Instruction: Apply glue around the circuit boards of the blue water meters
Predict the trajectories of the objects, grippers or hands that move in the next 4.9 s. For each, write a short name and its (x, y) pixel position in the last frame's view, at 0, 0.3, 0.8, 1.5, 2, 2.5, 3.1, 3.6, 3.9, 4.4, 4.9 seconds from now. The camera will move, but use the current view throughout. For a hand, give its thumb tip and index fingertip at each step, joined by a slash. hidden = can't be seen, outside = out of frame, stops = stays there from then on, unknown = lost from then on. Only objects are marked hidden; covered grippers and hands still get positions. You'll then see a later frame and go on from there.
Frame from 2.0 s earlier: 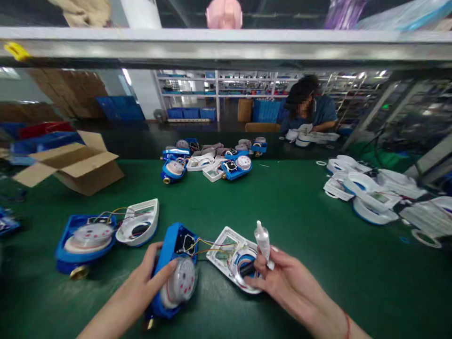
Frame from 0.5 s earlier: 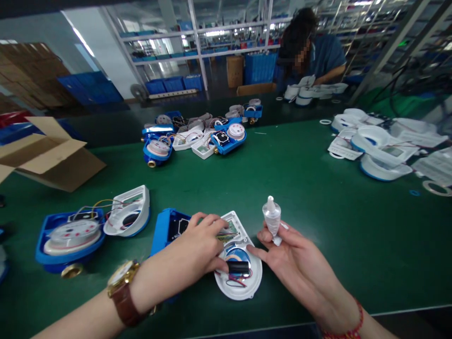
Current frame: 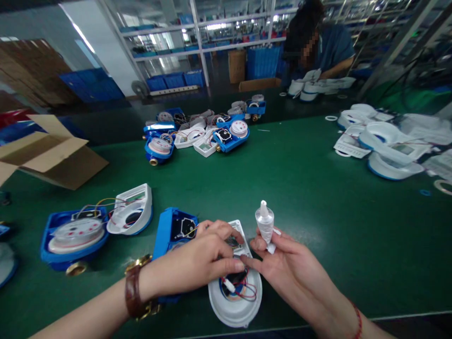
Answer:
white glue tube: (265, 224) (263, 225) (250, 240) (221, 241) (210, 255) (203, 250) (206, 243) (213, 243) (225, 249) (228, 246) (227, 245)
white meter cover with circuit board: (235, 278) (234, 278) (228, 278) (218, 300) (214, 301) (218, 299) (217, 297) (218, 294) (220, 284) (231, 279) (231, 277)
left hand: (242, 258)/(227, 273) (214, 262)/(210, 274) (213, 240)/(213, 251) (206, 263)/(212, 248) (196, 267)/(207, 263) (198, 255)/(203, 260) (204, 252)/(205, 256) (200, 255)/(205, 265) (208, 256)/(210, 261) (202, 248)/(209, 249) (202, 249)/(210, 254)
right hand: (269, 232)/(267, 232) (266, 232)/(263, 233) (264, 234)/(256, 237) (221, 236)/(216, 244) (216, 261)/(203, 253) (211, 254)/(200, 245) (214, 237)/(209, 251) (207, 247)/(208, 247) (225, 245)/(227, 256) (236, 241)/(227, 247) (235, 244)/(227, 244)

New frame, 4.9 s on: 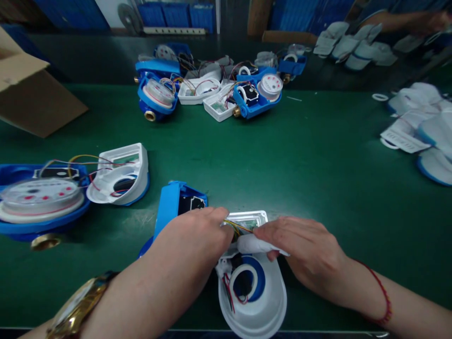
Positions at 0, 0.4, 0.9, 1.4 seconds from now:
white glue tube: (257, 245) (261, 246) (266, 245) (276, 238)
left hand: (214, 237)/(222, 243) (217, 235)/(225, 242) (213, 242)/(227, 241) (205, 249)/(229, 245)
right hand: (270, 247)/(256, 244) (279, 251)/(260, 245) (282, 246)/(264, 241) (296, 236)/(278, 237)

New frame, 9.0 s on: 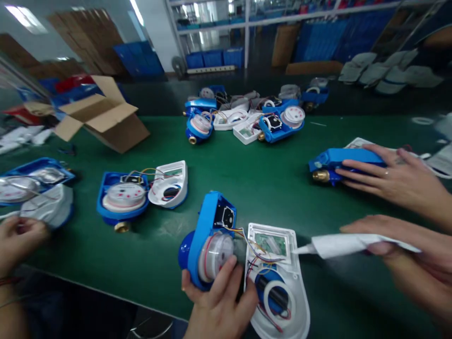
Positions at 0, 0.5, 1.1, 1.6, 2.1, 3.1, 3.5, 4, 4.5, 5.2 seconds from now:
white glue tube: (346, 245) (353, 234) (413, 213) outside (414, 207) (322, 222) (351, 241) (340, 227) (349, 231) (350, 234)
blue water meter body: (210, 245) (170, 185) (148, 160) stops
white meter cover with circuit board: (275, 280) (205, 197) (178, 162) stops
blue water meter body: (345, 166) (345, 166) (345, 166) (353, 163) (228, 239) (213, 238) (220, 283) (227, 251) stops
white meter cover with circuit board: (374, 149) (374, 149) (374, 149) (374, 149) (274, 191) (265, 248) (269, 244) (283, 259) (289, 267) (295, 274)
left hand: (252, 291)/(253, 285) (188, 212)/(194, 206) (286, 150)/(289, 138) (344, 158)/(343, 145) (203, 219)/(235, 210) (211, 199)/(207, 190) (247, 226)/(260, 223) (267, 246)/(261, 246) (283, 250)/(296, 252) (292, 259)/(278, 266)
right hand: (362, 240)/(341, 241) (378, 223)/(346, 225) (444, 214)/(400, 211) outside (425, 214)/(411, 211) (335, 223)/(333, 225) (363, 240)/(358, 240) (350, 226)/(349, 230) (353, 233)/(358, 234) (353, 237)/(358, 239)

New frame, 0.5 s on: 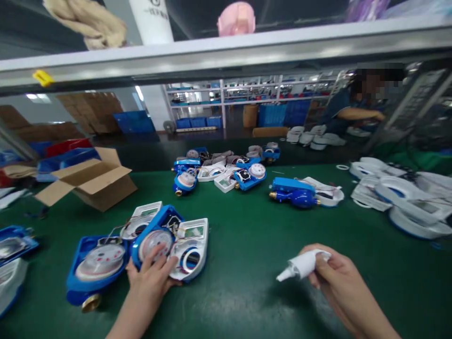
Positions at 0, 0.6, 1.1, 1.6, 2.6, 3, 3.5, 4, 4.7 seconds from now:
white glue tube: (304, 265) (337, 241) (377, 233) (338, 236) (282, 258) (304, 271) (297, 260) (305, 264) (306, 266)
blue water meter body: (155, 240) (137, 216) stops
white meter cover with circuit board: (190, 250) (166, 215) stops
blue water meter body: (293, 193) (293, 193) (304, 204) (212, 292) (197, 294) outside (209, 302) stops
white meter cover with circuit board: (323, 192) (323, 192) (323, 192) (251, 234) (249, 298) (252, 292) (266, 308) (274, 318) (277, 323)
left hand: (172, 270)/(179, 261) (254, 199)/(256, 188) (298, 200)/(294, 190) (188, 273)/(218, 259) (196, 250)/(192, 242) (228, 273)/(240, 269) (249, 294)/(244, 296) (265, 297)/(277, 298) (270, 303)/(258, 313)
right hand: (310, 252)/(301, 258) (347, 239)/(333, 241) (383, 236)/(373, 236) (343, 241)/(340, 240) (288, 257)/(291, 260) (309, 268)/(310, 270) (302, 259)/(304, 262) (308, 265)/(311, 265) (308, 269)/(311, 270)

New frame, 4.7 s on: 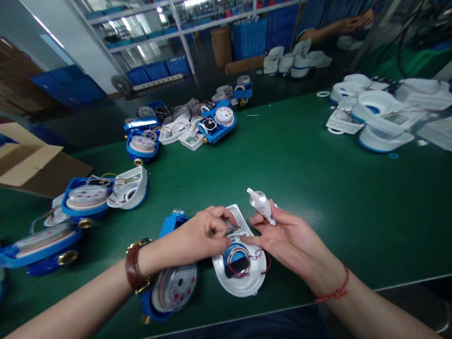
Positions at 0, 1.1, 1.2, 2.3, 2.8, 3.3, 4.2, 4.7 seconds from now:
white glue tube: (261, 204) (233, 225) (228, 228) (254, 215) (257, 213) (255, 213) (261, 210) (251, 222)
white meter cover with circuit board: (239, 252) (230, 253) (230, 253) (224, 249) (229, 249) (226, 251) stops
left hand: (230, 241)/(217, 252) (209, 232)/(214, 235) (208, 232)/(215, 234) (212, 235)/(214, 242) (218, 272)/(221, 279) (202, 244)/(210, 253) (206, 258)/(220, 257) (205, 237)/(216, 233)
right hand: (263, 206)/(266, 206) (241, 220)/(236, 225) (235, 224)/(229, 228) (254, 212)/(258, 215) (261, 210)/(265, 214) (261, 207)/(262, 213) (262, 209)/(266, 210) (258, 209)/(254, 217)

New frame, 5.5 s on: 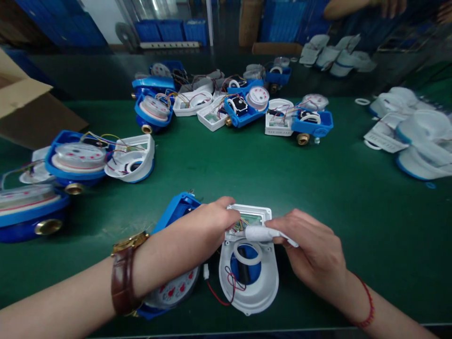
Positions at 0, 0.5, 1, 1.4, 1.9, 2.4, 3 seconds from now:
white glue tube: (263, 234) (248, 231) (254, 231) (257, 232) (262, 231) (281, 232) (283, 227)
right hand: (276, 234)/(264, 232) (256, 233)/(246, 229) (261, 232)/(255, 236) (264, 232)/(256, 231) (274, 230)/(263, 229) (288, 231)/(280, 229) (291, 226)/(283, 227)

